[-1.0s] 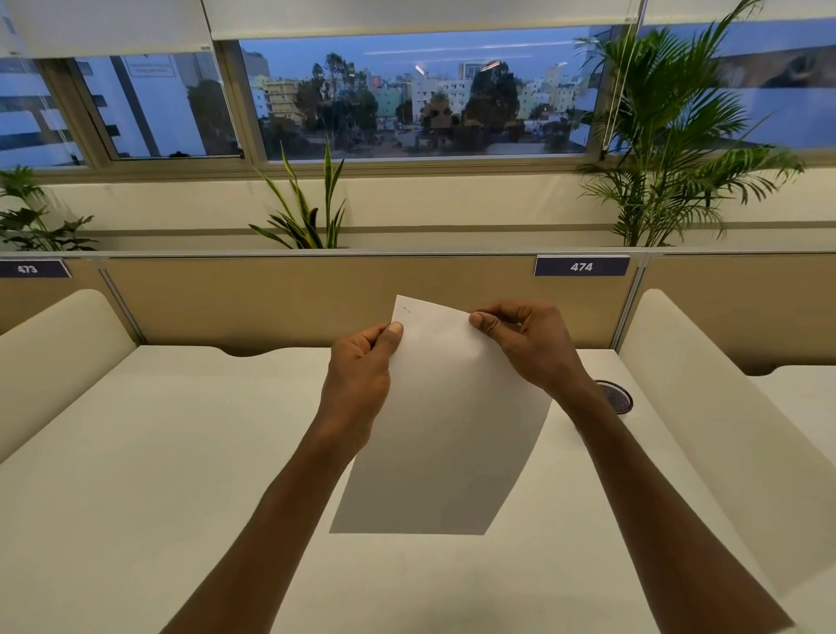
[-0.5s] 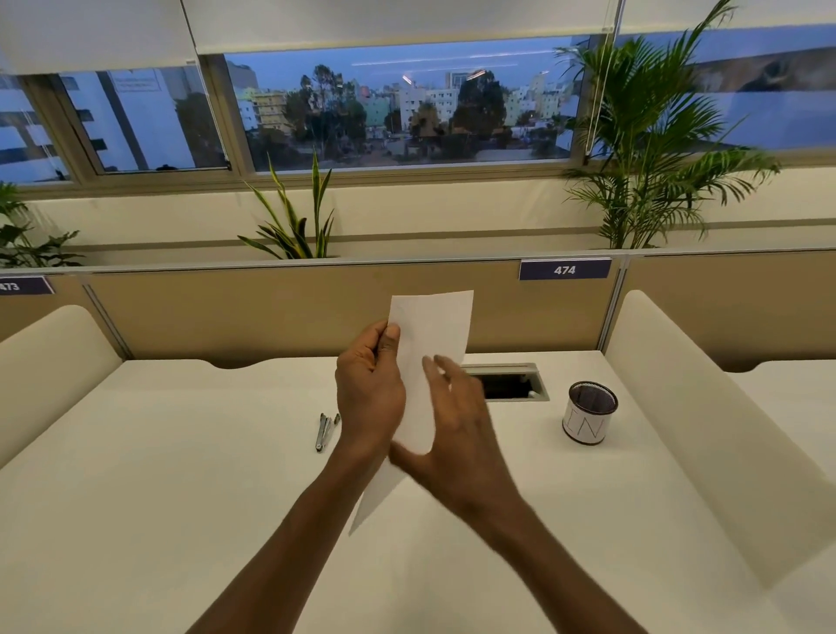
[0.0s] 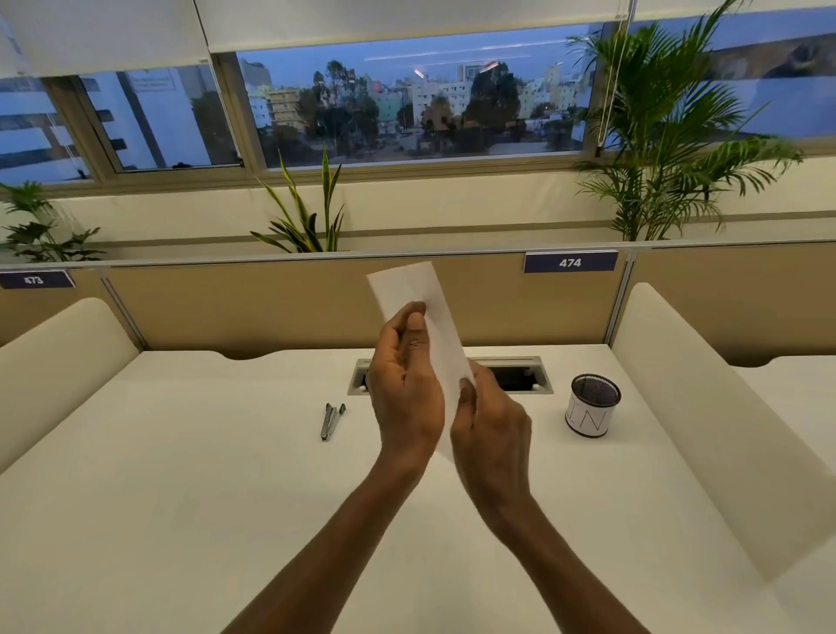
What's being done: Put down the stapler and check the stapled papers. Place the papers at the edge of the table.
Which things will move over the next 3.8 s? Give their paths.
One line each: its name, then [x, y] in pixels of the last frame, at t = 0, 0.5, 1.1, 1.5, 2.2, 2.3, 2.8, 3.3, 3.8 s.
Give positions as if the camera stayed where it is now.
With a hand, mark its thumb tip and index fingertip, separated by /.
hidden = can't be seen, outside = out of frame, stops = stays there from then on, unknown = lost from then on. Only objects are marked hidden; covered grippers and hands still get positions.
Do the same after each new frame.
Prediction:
white paper sheets: [435, 346] [429, 368] [291, 385] [219, 383] [263, 389] [269, 393] [277, 384] stops
left hand: [413, 319]/[416, 305] [339, 389]/[360, 389] [209, 427]/[216, 420] [146, 409]/[145, 407] [204, 415]/[202, 410] [210, 416]/[208, 413] [222, 405]/[218, 406] [229, 405]/[224, 405] [230, 419]/[209, 417]
right hand: [454, 371]/[461, 359] [494, 346]/[490, 345] [369, 434]/[366, 431] [284, 436]/[272, 426] [291, 420]/[286, 411] [293, 425]/[291, 419] [284, 418]/[301, 409] [297, 411]/[304, 406] [302, 405]/[306, 397]

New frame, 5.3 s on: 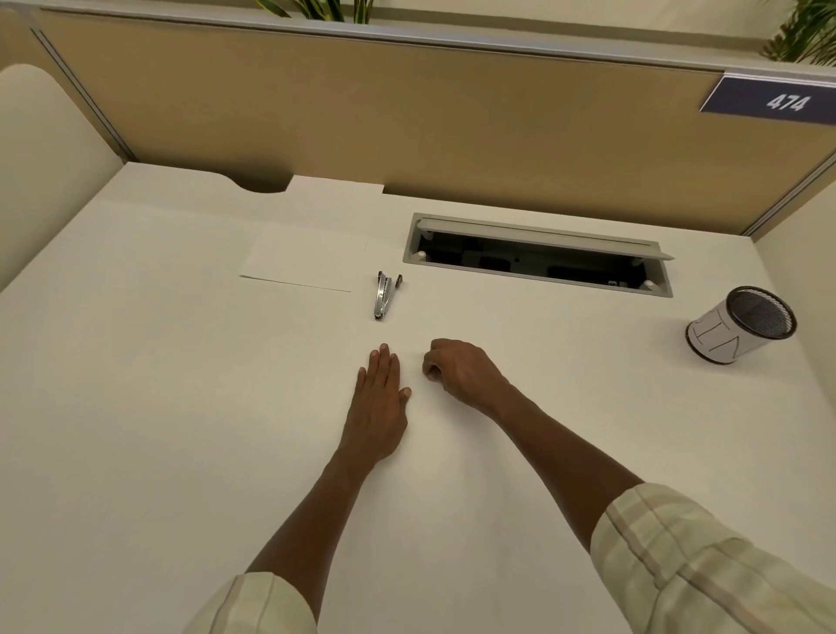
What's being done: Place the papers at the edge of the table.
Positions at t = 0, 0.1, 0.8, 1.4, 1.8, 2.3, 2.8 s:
left hand: [402, 387]/[390, 357] [402, 387]/[391, 358] [403, 387]/[391, 357] [439, 384]/[426, 354] [495, 379]/[463, 346] stops
right hand: [444, 372]/[434, 379] [443, 372]/[432, 376] [440, 368]/[447, 378] [494, 364]/[500, 381] [606, 351]/[599, 362] [764, 318]/[746, 327] [785, 320]/[773, 334]

